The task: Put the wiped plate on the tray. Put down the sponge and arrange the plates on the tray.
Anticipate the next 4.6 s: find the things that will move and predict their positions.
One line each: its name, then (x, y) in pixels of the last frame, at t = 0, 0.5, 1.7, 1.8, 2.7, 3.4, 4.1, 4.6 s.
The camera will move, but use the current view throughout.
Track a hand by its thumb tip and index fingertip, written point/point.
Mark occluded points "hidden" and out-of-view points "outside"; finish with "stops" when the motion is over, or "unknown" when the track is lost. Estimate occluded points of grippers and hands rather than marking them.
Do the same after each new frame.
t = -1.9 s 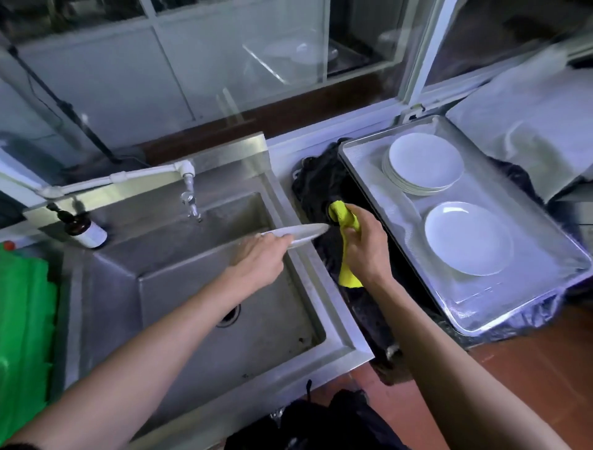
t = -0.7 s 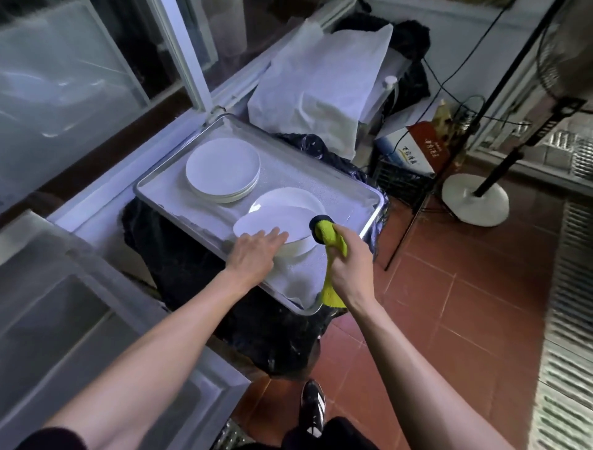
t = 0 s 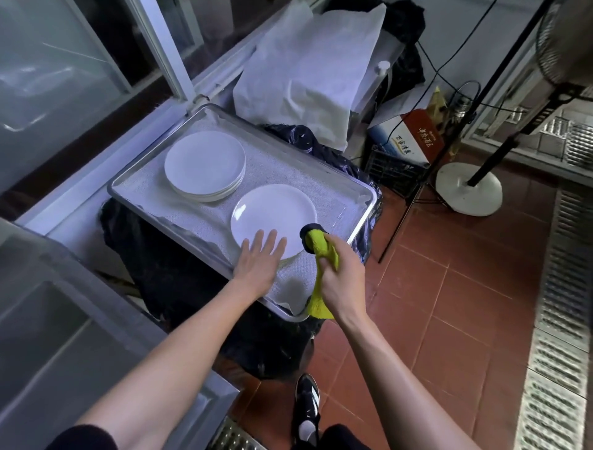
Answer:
yellow and black sponge cloth: (320, 269) (308, 272) (165, 382) (167, 383) (180, 367) stops
left hand: (263, 265)/(282, 233) (259, 274)/(267, 254) (102, 441)/(99, 405) (103, 439)/(100, 403) (136, 376)/(136, 352) (196, 288)/(196, 267) (241, 237)/(236, 221) (252, 234)/(242, 216)
right hand: (323, 260)/(318, 236) (310, 261)/(306, 237) (166, 356)/(170, 334) (167, 358)/(172, 334) (182, 345)/(182, 325) (256, 277)/(254, 259) (294, 226)/(297, 207) (298, 218)/(295, 201)

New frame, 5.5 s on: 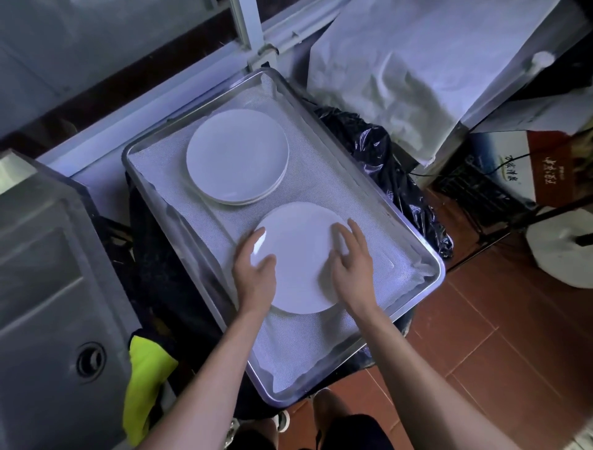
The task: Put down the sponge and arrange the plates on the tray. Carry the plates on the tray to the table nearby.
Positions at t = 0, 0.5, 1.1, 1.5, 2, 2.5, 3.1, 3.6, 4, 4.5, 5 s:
small stack of white plates: (302, 257) (319, 280) (364, 360) outside outside hidden hidden hidden hidden hidden hidden
left hand: (269, 261)/(266, 230) (297, 270)/(291, 250) (339, 337)/(339, 307) outside outside unknown
right hand: (337, 252)/(336, 225) (346, 275)/(346, 258) (404, 384)/(412, 360) outside outside unknown

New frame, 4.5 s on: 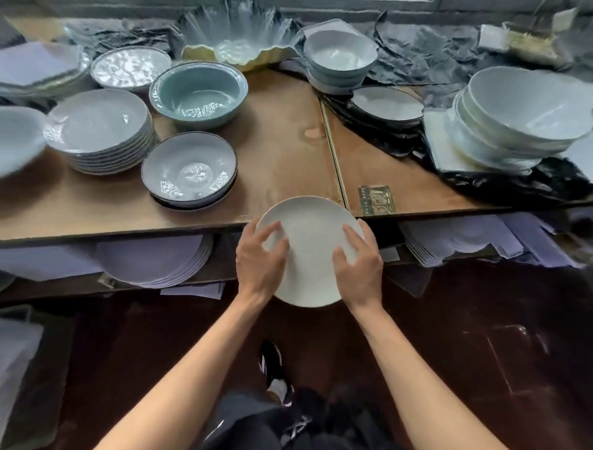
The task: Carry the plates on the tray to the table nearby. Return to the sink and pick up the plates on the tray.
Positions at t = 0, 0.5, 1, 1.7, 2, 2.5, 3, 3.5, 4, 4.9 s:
small stack of white plates: (309, 251) (300, 184) (310, 154) (306, 156) (305, 155) (303, 154) (303, 154) (303, 154) hidden hidden
left hand: (286, 238)/(282, 222) (282, 171)/(279, 161) (295, 147)/(292, 137) (294, 150)/(289, 142) (293, 148)/(289, 140) (295, 149)/(294, 140) (368, 165)/(370, 166) (529, 350)/(532, 345) outside unknown
right hand: (339, 246)/(345, 225) (323, 184)/(332, 166) (327, 154)/(332, 141) (321, 158)/(323, 144) (319, 157)/(322, 147) (327, 153)/(331, 145) (385, 195)/(391, 189) (528, 404)/(550, 396) outside unknown

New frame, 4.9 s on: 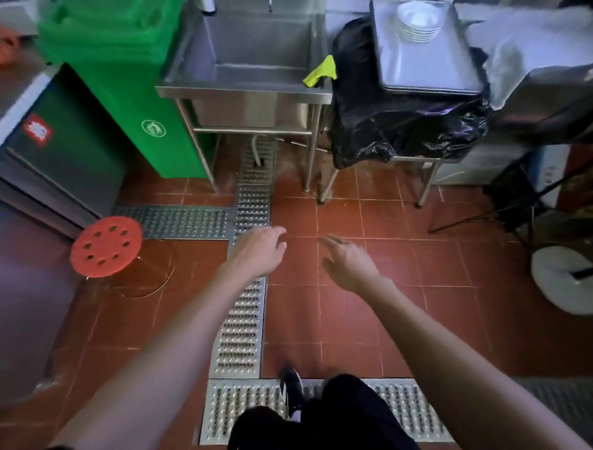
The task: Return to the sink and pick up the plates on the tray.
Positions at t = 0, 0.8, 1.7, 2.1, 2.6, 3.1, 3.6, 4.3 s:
left hand: (285, 242)/(286, 229) (318, 110)/(317, 103) (379, 37)/(380, 39) (397, 21)/(399, 23) (405, 10)/(402, 6) (407, 18)/(404, 4) (409, 12)/(405, 5) (411, 15)/(409, 12)
right hand: (327, 259)/(320, 237) (348, 124)/(343, 119) (402, 55)/(406, 48) (420, 35)/(424, 29) (436, 25)/(441, 19) (434, 19)/(440, 14) stops

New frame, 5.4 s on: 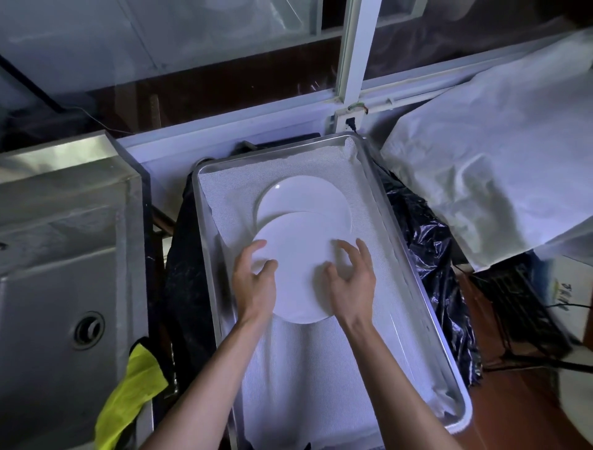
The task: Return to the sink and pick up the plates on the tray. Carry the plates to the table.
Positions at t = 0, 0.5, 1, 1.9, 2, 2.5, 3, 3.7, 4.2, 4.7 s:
stack of white plates: (302, 267) (304, 339) outside hidden hidden hidden hidden hidden hidden hidden
left hand: (272, 264)/(269, 243) (269, 320)/(272, 291) outside unknown
right hand: (329, 264)/(335, 242) (331, 342)/(340, 321) outside unknown

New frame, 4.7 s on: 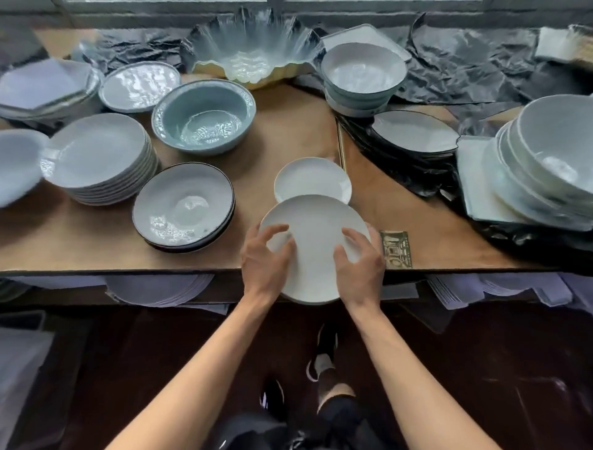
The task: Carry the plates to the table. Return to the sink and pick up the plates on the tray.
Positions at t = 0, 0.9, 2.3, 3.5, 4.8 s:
stack of white plates: (314, 249) (320, 179) (316, 177) (310, 181) hidden
left hand: (293, 240)/(290, 228) (295, 188)/(295, 185) (296, 185)/(287, 172) (387, 251)/(398, 242) unknown
right hand: (341, 247)/(342, 231) (336, 192)/(336, 184) (331, 185)/(334, 174) (416, 291)/(426, 277) unknown

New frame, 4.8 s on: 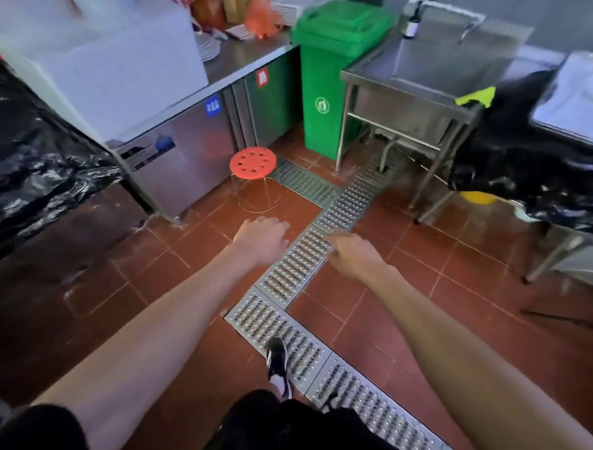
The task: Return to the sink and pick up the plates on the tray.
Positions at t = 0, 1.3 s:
left hand: (285, 239)/(284, 228) (497, 131)/(498, 129)
right hand: (330, 253)/(324, 238) (521, 160)/(523, 156)

